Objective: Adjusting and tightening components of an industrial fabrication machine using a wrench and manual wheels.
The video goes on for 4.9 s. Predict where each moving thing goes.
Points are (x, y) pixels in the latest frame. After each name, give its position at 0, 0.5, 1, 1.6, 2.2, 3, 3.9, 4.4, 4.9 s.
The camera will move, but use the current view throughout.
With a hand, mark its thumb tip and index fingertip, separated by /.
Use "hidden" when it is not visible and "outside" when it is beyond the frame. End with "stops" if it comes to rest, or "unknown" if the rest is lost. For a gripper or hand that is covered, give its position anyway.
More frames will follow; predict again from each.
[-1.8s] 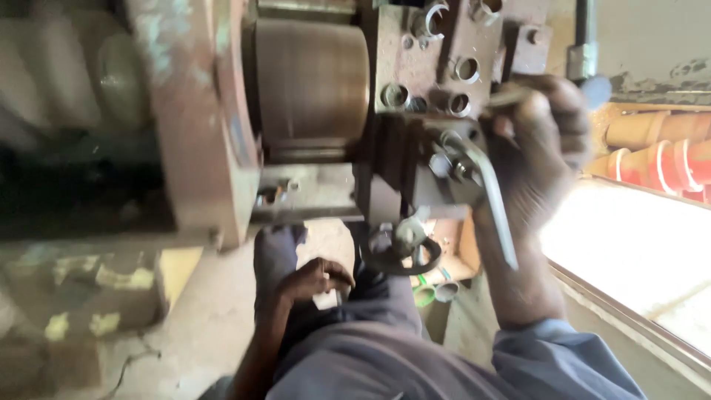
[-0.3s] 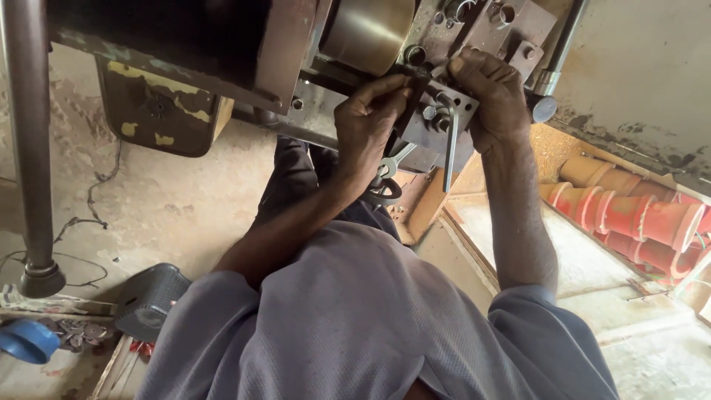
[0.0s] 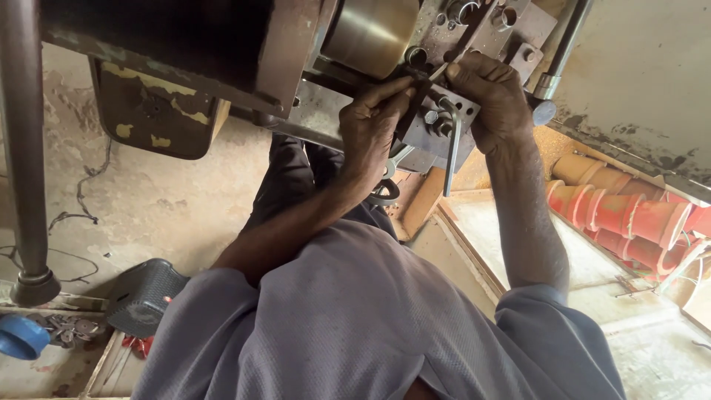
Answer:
left hand: (406, 97)/(406, 81) (407, 101)/(409, 84) (409, 102)/(413, 86) (402, 103)/(412, 84) (405, 107)/(418, 80) (406, 111)/(418, 84) (408, 117)/(431, 76) (406, 114)/(425, 76) (405, 113)/(424, 74)
right hand: (454, 67)/(452, 62) (441, 78)/(443, 65) (441, 80)/(439, 59) (438, 81)/(435, 68) (439, 79)/(439, 62) (439, 84)/(440, 73) (443, 84)/(445, 63) (470, 94)/(468, 93) (435, 181)/(443, 172)

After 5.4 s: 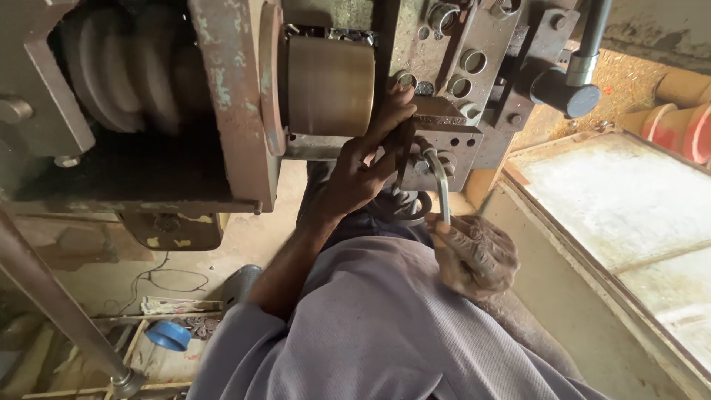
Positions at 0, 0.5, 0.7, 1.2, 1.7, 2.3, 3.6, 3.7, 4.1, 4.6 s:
L-shaped steel hex key: (442, 187) (432, 188) (430, 189) (423, 192) (417, 194) hidden hidden (433, 163) (460, 175) (456, 175)
left hand: (403, 152)/(413, 108) (402, 152)/(411, 111) (402, 155)/(408, 113) (405, 157)/(409, 114) (403, 157)/(409, 118) (394, 165)/(401, 127) (392, 169)/(391, 124) (392, 168)/(399, 122) (395, 165)/(405, 124) (392, 160)/(399, 119)
right hand: (444, 230)/(446, 228) (393, 247)/(405, 229) (390, 249)/(397, 233) (373, 246)/(379, 230) (363, 239)/(366, 227) (328, 161)/(333, 149) (374, 85)/(372, 70) (426, 86)/(426, 62) (460, 179)/(486, 149) (444, 194)/(484, 165)

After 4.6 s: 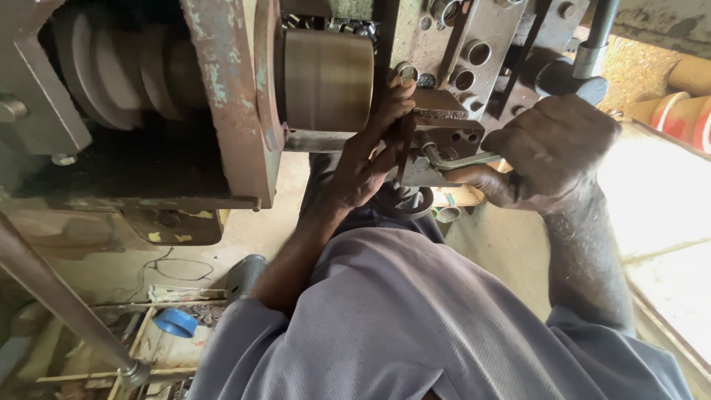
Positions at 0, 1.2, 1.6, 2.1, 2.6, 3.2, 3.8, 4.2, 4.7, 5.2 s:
L-shaped steel hex key: (469, 161) (482, 169) (480, 169) (476, 169) (477, 171) (489, 144) (496, 138) (462, 120) (481, 127) (480, 119)
left hand: (401, 147)/(409, 103) (413, 148)/(425, 102) (415, 146)/(421, 94) (415, 151)/(422, 107) (413, 151)/(419, 103) (414, 147)/(425, 85) (419, 134)/(428, 74) (384, 154)/(367, 117) (376, 212)/(373, 192) (424, 117)/(412, 108)
right hand: (456, 181)/(499, 151) (471, 178)/(512, 157) (463, 178)/(509, 158) (465, 178)/(508, 162) (464, 183)/(507, 164) (471, 163)/(506, 145) (479, 149)/(506, 134) (443, 142)/(478, 118) (516, 135)/(523, 105) (414, 164)/(456, 160)

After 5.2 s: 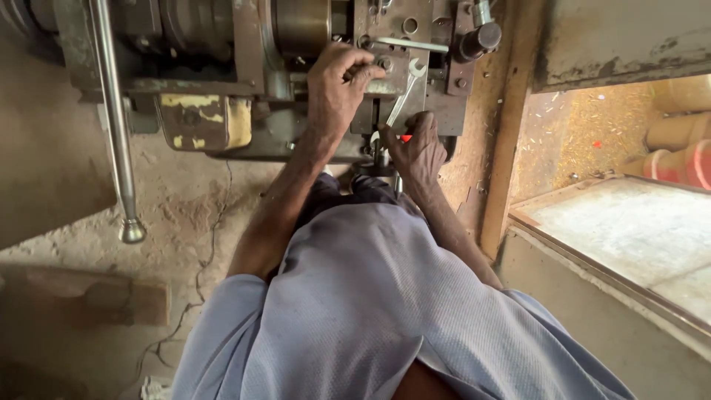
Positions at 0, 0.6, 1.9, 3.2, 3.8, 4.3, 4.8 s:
dark metal handwheel: (380, 167) (368, 164) (385, 170) (385, 170) (376, 163) (386, 170) (397, 164)
left hand: (379, 64)/(370, 57) (375, 64)/(372, 50) (375, 82)/(375, 46) (354, 108)/(348, 80) (354, 168)/(355, 179) (358, 204)/(342, 176) (319, 233)/(321, 229)
right hand: (383, 125)/(416, 122) (389, 128)/(407, 123) (423, 53)/(425, 53) (414, 43)/(422, 50) (402, 21)/(416, 32) (402, 12)/(407, 12) (391, 4)/(396, 8)

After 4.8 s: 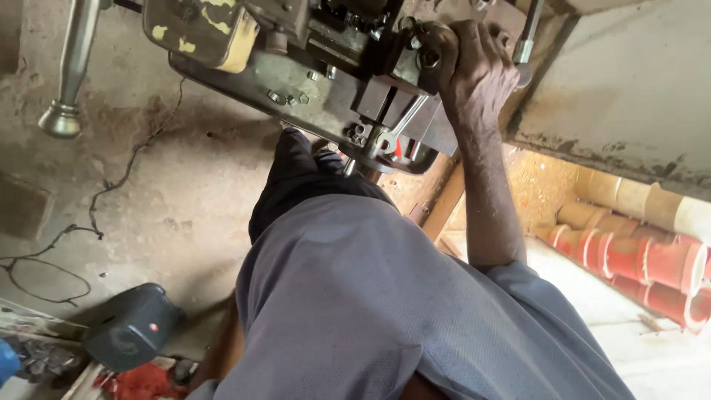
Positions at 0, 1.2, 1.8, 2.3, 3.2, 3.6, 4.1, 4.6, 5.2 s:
L-shaped steel hex key: hidden (474, 107) (469, 117) (464, 115) (460, 120) (460, 118) (459, 118) (461, 118) (468, 115)
left hand: (276, 205)/(277, 201) (434, 120)/(431, 98) (433, 151)/(427, 74) (430, 147)/(435, 73) (412, 120)/(422, 83) (411, 116)/(422, 83) (405, 123)/(416, 92) (406, 120)/(423, 85) (413, 120)/(429, 85)
right hand: (459, 28)/(459, 33) (480, 110)/(491, 97) (471, 111)/(474, 114) (466, 107)/(471, 111) (457, 109)/(468, 115) (456, 107)/(466, 115) (459, 106)/(466, 116) (460, 106)/(468, 118) (472, 101)/(480, 109)

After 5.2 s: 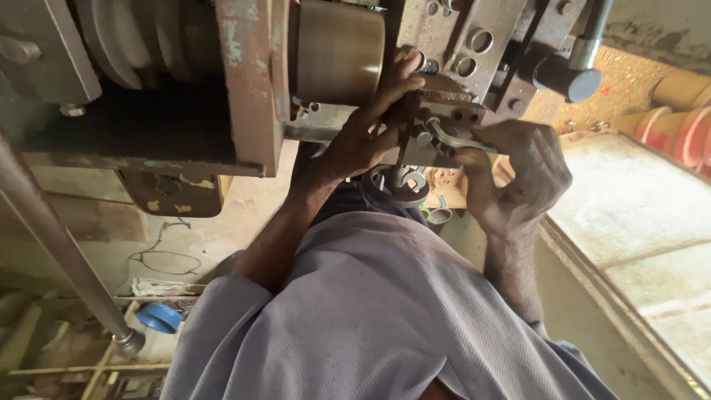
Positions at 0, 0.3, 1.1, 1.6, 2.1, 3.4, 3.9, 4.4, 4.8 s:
L-shaped steel hex key: (471, 144) (482, 146) (482, 146) (493, 131) (488, 128) (485, 125) (472, 144) (464, 149) (459, 150)
left hand: (410, 130)/(418, 84) (407, 131)/(415, 82) (408, 135)/(417, 87) (411, 132)/(419, 86) (409, 137)/(420, 89) (408, 132)/(420, 88) (404, 126)/(417, 86) (399, 131)/(412, 89) (400, 131)/(406, 92)
right hand: (469, 141)/(489, 131) (575, 251)/(540, 190) (618, 232)/(547, 170) (618, 151)/(548, 118) (631, 89)/(537, 99) (600, 98)/(525, 96) (464, 155)/(484, 132) (450, 166)/(478, 137) (445, 168)/(475, 137)

